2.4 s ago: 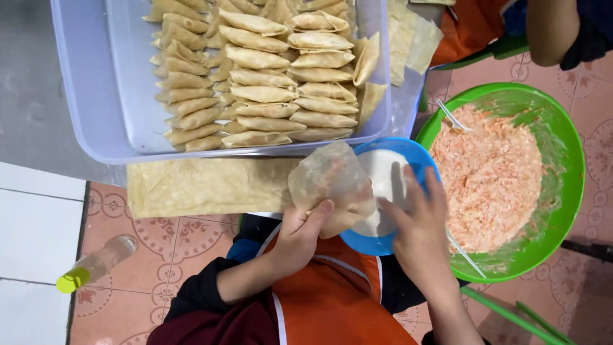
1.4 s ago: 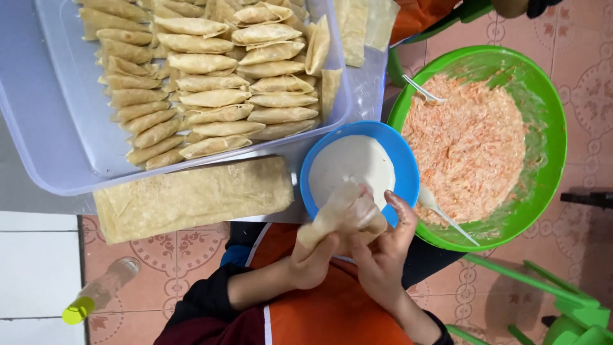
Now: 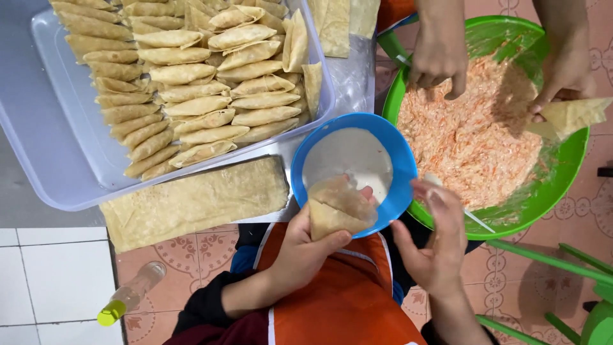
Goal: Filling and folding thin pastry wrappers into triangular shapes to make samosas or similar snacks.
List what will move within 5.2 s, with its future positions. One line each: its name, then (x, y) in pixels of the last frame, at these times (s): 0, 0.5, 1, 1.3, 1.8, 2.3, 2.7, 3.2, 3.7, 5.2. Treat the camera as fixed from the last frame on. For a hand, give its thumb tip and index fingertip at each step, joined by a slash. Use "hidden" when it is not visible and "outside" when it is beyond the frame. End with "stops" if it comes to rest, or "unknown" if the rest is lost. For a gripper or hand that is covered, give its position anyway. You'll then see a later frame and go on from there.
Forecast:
folded pastry samosa: (337, 207) (333, 210) (316, 203) (329, 214) (338, 221) (307, 220) (313, 222) (238, 220) (53, 194) (90, 180)
left hand: (353, 236)/(348, 179) (341, 231)/(342, 195) (322, 222)/(332, 183) (336, 235)/(342, 204) (345, 233)/(353, 214) (299, 238)/(307, 181) (311, 213)/(311, 155) (255, 238)/(245, 185) (122, 207)/(54, 188) (72, 232)/(61, 222)
right hand: (388, 218)/(424, 187) (365, 193)/(349, 175) (355, 213)/(373, 198) (362, 204)/(371, 188) (367, 213)/(379, 177) (326, 250)/(316, 237) (402, 218)/(427, 191) (281, 208)/(273, 188) (145, 159)/(127, 134) (207, 225)/(195, 207)

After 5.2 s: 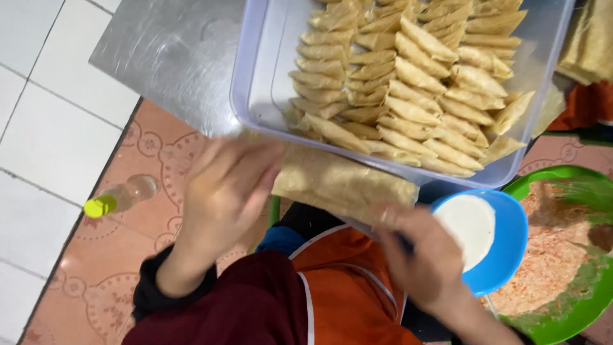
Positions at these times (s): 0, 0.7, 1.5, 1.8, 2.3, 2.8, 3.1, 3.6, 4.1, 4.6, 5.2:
folded pastry samosa: (335, 133) (364, 147) (329, 134) stops
thin pastry wrapper: hidden hidden (332, 185) (335, 190) (354, 207) (421, 281) (469, 334) outside outside (538, 339) outside
left hand: (279, 164)/(280, 151) (354, 137)/(336, 140) (262, 176)/(247, 171) (300, 208)/(301, 209) (258, 181)/(260, 167) (388, 248)/(386, 216) (478, 278)/(481, 270) outside/(524, 332) outside/(527, 328) (521, 343)/(534, 319) outside/(578, 323)
right hand: (378, 226)/(387, 208) (387, 154)/(375, 125) (354, 245)/(364, 215) (351, 251)/(379, 215) (427, 247)/(486, 211) unknown

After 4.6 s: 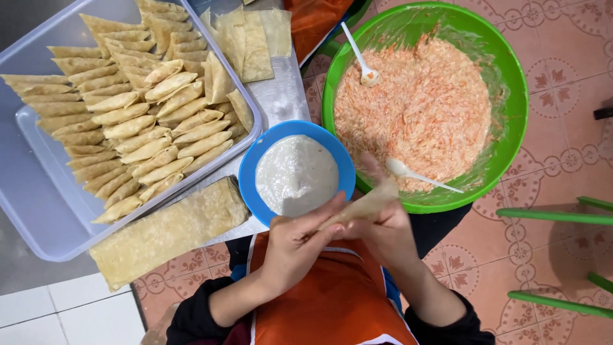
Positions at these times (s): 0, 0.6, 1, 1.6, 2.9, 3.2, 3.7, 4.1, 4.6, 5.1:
thin pastry wrapper: (364, 208) (356, 242) (337, 230) (325, 208) (343, 201) (329, 189) (340, 188) (337, 190) (335, 192) (330, 193)
white plastic spoon: (421, 177) (421, 177) (421, 177) (421, 177) (423, 172) (416, 176) (399, 155) (384, 166) (386, 170) (379, 169)
left hand: (339, 228)/(339, 199) (321, 226)/(324, 186) (302, 225)/(294, 193) (293, 208)/(313, 189) (325, 224)/(325, 181) (315, 203)/(308, 169) (321, 200)/(314, 168) (316, 204)/(308, 171) (313, 207)/(305, 172) (309, 207)/(299, 173)
right hand: (344, 224)/(361, 165) (366, 224)/(383, 181) (353, 224)/(364, 171) (372, 215)/(391, 165) (441, 178)/(437, 178) (438, 183)/(430, 181) (413, 164)/(409, 167) (412, 181)/(398, 174) (407, 190)/(401, 187) (393, 180)/(385, 181)

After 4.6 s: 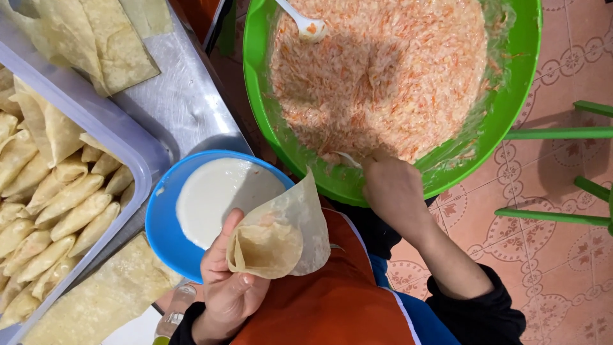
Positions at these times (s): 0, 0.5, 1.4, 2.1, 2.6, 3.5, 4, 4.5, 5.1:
thin pastry wrapper: (280, 237) (274, 236) (326, 219) (330, 266) (328, 261) (326, 280) (306, 262) (282, 336) (295, 309)
white plastic spoon: (351, 159) (341, 163) (371, 210) (382, 273) (401, 172) (386, 168) stops
left hand: (250, 276)/(237, 215) (246, 275)/(230, 213) (315, 253)/(304, 188) (296, 292)/(319, 223) (295, 286)/(309, 221) (326, 305)/(326, 228) (300, 282)/(306, 234) (284, 286)/(303, 239) (307, 321)/(303, 234)
right hand: (379, 180)/(372, 176) (361, 173)/(352, 174) (402, 231)/(404, 222) (423, 311)/(398, 290) (425, 211)/(426, 193) (358, 312)/(347, 312) (315, 343)/(398, 246) outside/(291, 341) (317, 291)/(349, 248)

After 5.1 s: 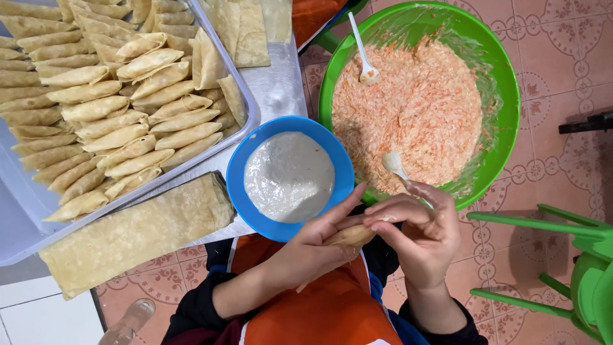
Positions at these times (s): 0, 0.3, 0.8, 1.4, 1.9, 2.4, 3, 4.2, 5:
thin pastry wrapper: (351, 237) (336, 250) (346, 235) (301, 206) (323, 212) (348, 275) (317, 232) (340, 190) (312, 208)
left hand: (356, 251)/(364, 185) (341, 250)/(344, 174) (302, 217)/(343, 245) (306, 215)/(316, 206) (319, 219)/(332, 225) (331, 286)/(360, 272) (291, 222)/(283, 256) (305, 220)/(308, 205) (316, 239)/(317, 203)
right hand: (374, 221)/(413, 179) (339, 246)/(358, 198) (352, 235)/(352, 213) (351, 250)/(368, 216) (340, 224)/(371, 205) (354, 194)/(343, 198) (345, 228)/(369, 182) (364, 202)/(393, 171) (341, 214)/(368, 169)

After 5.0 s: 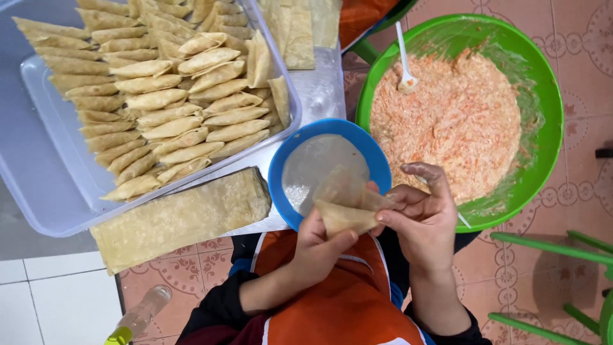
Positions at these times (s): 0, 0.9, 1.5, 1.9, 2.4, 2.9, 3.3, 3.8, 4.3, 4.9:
thin pastry wrapper: (349, 206) (307, 213) (323, 229) (294, 214) (318, 235) (318, 225) (325, 228) (323, 251) (327, 242) (333, 227)
left hand: (352, 236)/(352, 202) (300, 229)/(314, 197) (320, 239)/(333, 205) (295, 224)/(295, 178) (320, 224)/(319, 172) (286, 217)/(313, 167) (332, 238)/(341, 214) (340, 277)/(348, 230) (315, 242)/(341, 226) (307, 226)/(313, 194)
right hand: (377, 214)/(408, 172) (372, 197)/(332, 197) (350, 216)/(364, 180) (316, 239)/(311, 231) (322, 198)/(336, 177) (351, 241)/(379, 206) (362, 238)/(382, 203) (337, 273)/(325, 256) (345, 244)/(358, 218) (356, 221)/(384, 199)

